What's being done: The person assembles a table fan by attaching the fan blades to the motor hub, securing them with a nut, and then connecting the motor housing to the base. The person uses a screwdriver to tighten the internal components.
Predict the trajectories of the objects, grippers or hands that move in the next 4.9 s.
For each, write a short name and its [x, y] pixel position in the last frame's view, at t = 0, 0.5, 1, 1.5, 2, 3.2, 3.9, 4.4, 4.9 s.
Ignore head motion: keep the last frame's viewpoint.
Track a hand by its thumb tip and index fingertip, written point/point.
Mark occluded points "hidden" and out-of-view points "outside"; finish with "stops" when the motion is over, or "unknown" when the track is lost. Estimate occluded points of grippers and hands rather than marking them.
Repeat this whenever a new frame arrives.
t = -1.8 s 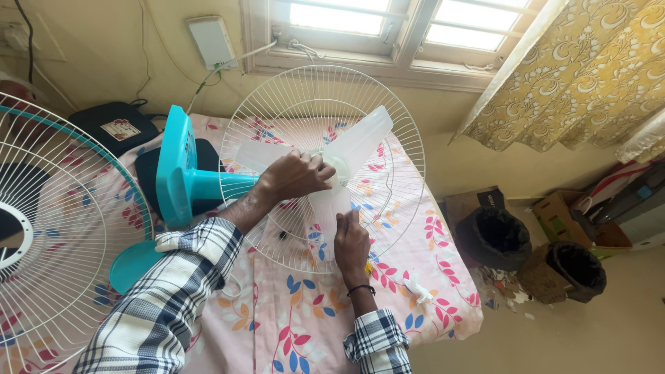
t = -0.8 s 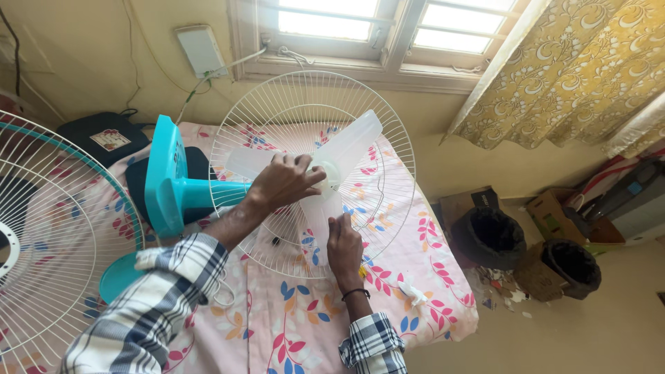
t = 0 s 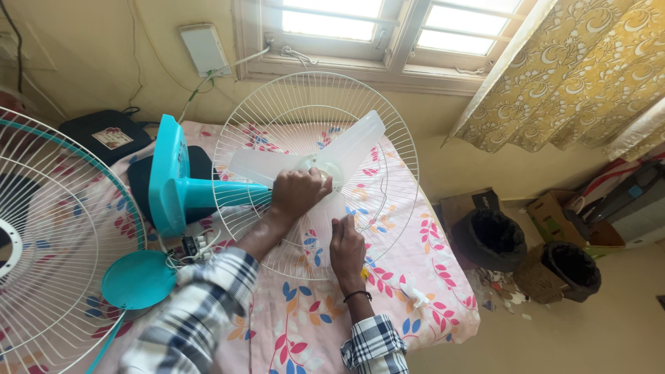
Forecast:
left hand: [330, 177]/[308, 185] [325, 191]/[304, 178] [331, 186]/[307, 174] [328, 173]/[309, 185] [324, 191]/[306, 172] [328, 179]/[309, 188] [329, 189]/[308, 176] [326, 178]/[307, 181] [331, 185]/[306, 184]

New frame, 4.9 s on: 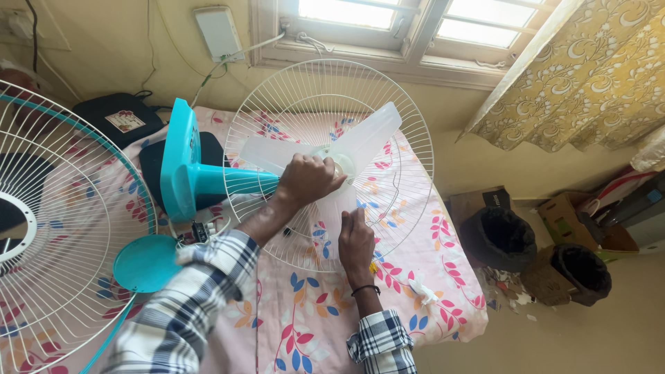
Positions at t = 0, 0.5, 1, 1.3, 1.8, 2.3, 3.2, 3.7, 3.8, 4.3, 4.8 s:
left hand: [344, 176]/[319, 173] [343, 177]/[320, 168] [339, 169]/[320, 172] [339, 168]/[322, 174] [343, 171]/[321, 171] [305, 225]/[294, 215] [181, 283]/[174, 286] [178, 286]/[172, 287] [176, 287]/[170, 288] [225, 263]/[217, 257] [268, 239]/[257, 232]
right hand: [346, 212]/[350, 220] [346, 212]/[350, 220] [348, 211]/[351, 220] [347, 212]/[352, 219] [346, 212]/[350, 218] [343, 212]/[349, 216] [311, 241]/[309, 238] [296, 245]/[297, 241] [302, 243]/[301, 241] [394, 238]/[424, 238] [387, 229]/[385, 222]

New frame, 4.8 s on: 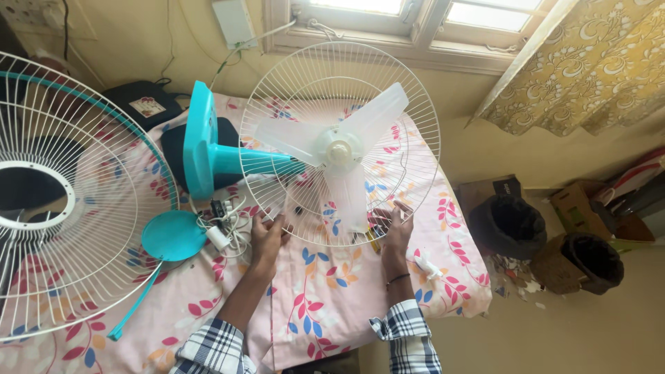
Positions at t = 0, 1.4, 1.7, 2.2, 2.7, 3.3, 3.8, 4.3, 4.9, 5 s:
teal table fan with white blades and rear grille: [312, 154] [313, 118] [316, 118] [315, 125] stops
left hand: [282, 216]/[272, 211] [285, 163]/[275, 156] [289, 170]/[281, 162] [281, 208]/[273, 194] [244, 258]/[244, 248] [202, 262]/[190, 262] [201, 253]/[198, 250] [207, 264]/[202, 252] stops
right hand: [397, 208]/[395, 202] [381, 173]/[395, 161] [382, 172]/[394, 170] [381, 193]/[407, 186] [327, 219]/[343, 199] [286, 231]/[279, 226] [287, 233]/[284, 228] stops

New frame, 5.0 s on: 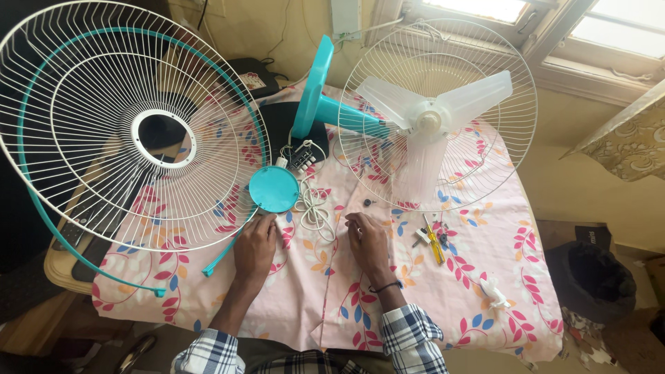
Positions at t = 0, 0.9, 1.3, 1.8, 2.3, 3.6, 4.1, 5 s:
teal table fan with white blades and rear grille: [402, 125] [402, 125] [402, 125] [408, 121] [404, 118] [419, 118] [425, 141] [432, 161]
left hand: [275, 226]/[273, 217] [298, 213]/[299, 206] [301, 173]/[294, 160] [317, 133]/[282, 107] [320, 131]/[305, 134] [397, 186]/[390, 156] [425, 232]/[407, 193] [379, 190]/[364, 153]
right hand: [351, 224]/[348, 217] [383, 212]/[391, 203] [417, 209]/[444, 214] [441, 200]/[454, 204] [475, 188]/[470, 191] [479, 178]/[499, 174] [424, 207]/[431, 186] [433, 236]/[441, 217]

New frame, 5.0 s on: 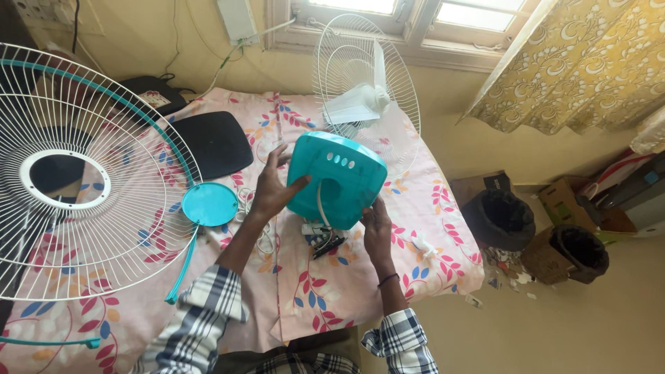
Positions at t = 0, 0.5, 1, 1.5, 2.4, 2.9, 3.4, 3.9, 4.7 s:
black push-button switch assembly: [327, 245] [327, 245] [327, 245] [327, 245] [337, 253] [341, 235] [349, 201] [362, 191] [353, 201]
white power cord with plug: [258, 234] [258, 234] [258, 234] [258, 234] [258, 234] [257, 232] [255, 230] [259, 260] [265, 255]
round teal grille cap: [210, 204] [210, 204] [210, 204] [210, 204] [210, 204] [210, 204] [210, 204] [240, 217] [236, 216]
left hand: [308, 177]/[286, 145] [303, 167]/[302, 159] [297, 173]/[294, 164] [302, 172]/[299, 159] [298, 188]/[287, 183] [288, 204]/[283, 193] [314, 233]/[314, 221] [330, 237]/[336, 223] [328, 147]/[329, 145]
right hand: [366, 208]/[369, 189] [371, 203]/[373, 185] [368, 200]/[370, 184] [358, 241]/[354, 231] [354, 255]/[353, 252] [364, 234]/[363, 233] [375, 198]/[373, 199] [386, 194]/[383, 196] [372, 207]/[373, 206]

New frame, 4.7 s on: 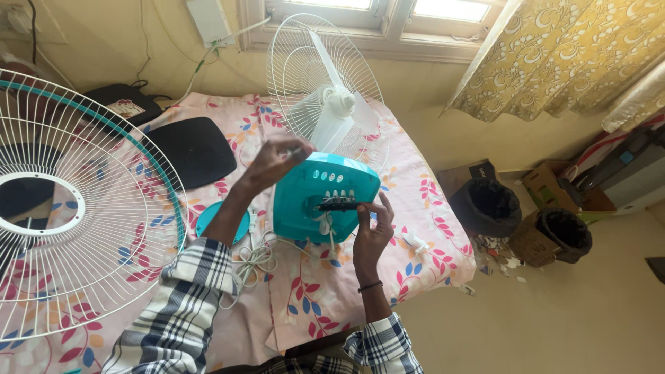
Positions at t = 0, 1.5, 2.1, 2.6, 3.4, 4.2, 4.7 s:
teal table fan with white blades and rear grille: [328, 149] [315, 149] [317, 150] [313, 150] [314, 151] [316, 147] [315, 144]
black push-button switch assembly: [340, 204] [308, 190] [312, 188] [310, 183] [310, 183] [311, 179] [313, 173]
left hand: [311, 149]/[313, 147] [277, 163]/[284, 160] [301, 196]/[279, 158] [299, 187]/[278, 161] [299, 190]/[279, 162] [301, 186]/[280, 164] [304, 179]/[282, 157]
right hand: [361, 207]/[362, 206] [333, 198]/[334, 192] [335, 195]/[335, 191] [333, 188]/[336, 191] [333, 189]/[337, 184] [359, 194]/[355, 189] [358, 185]/[354, 177]

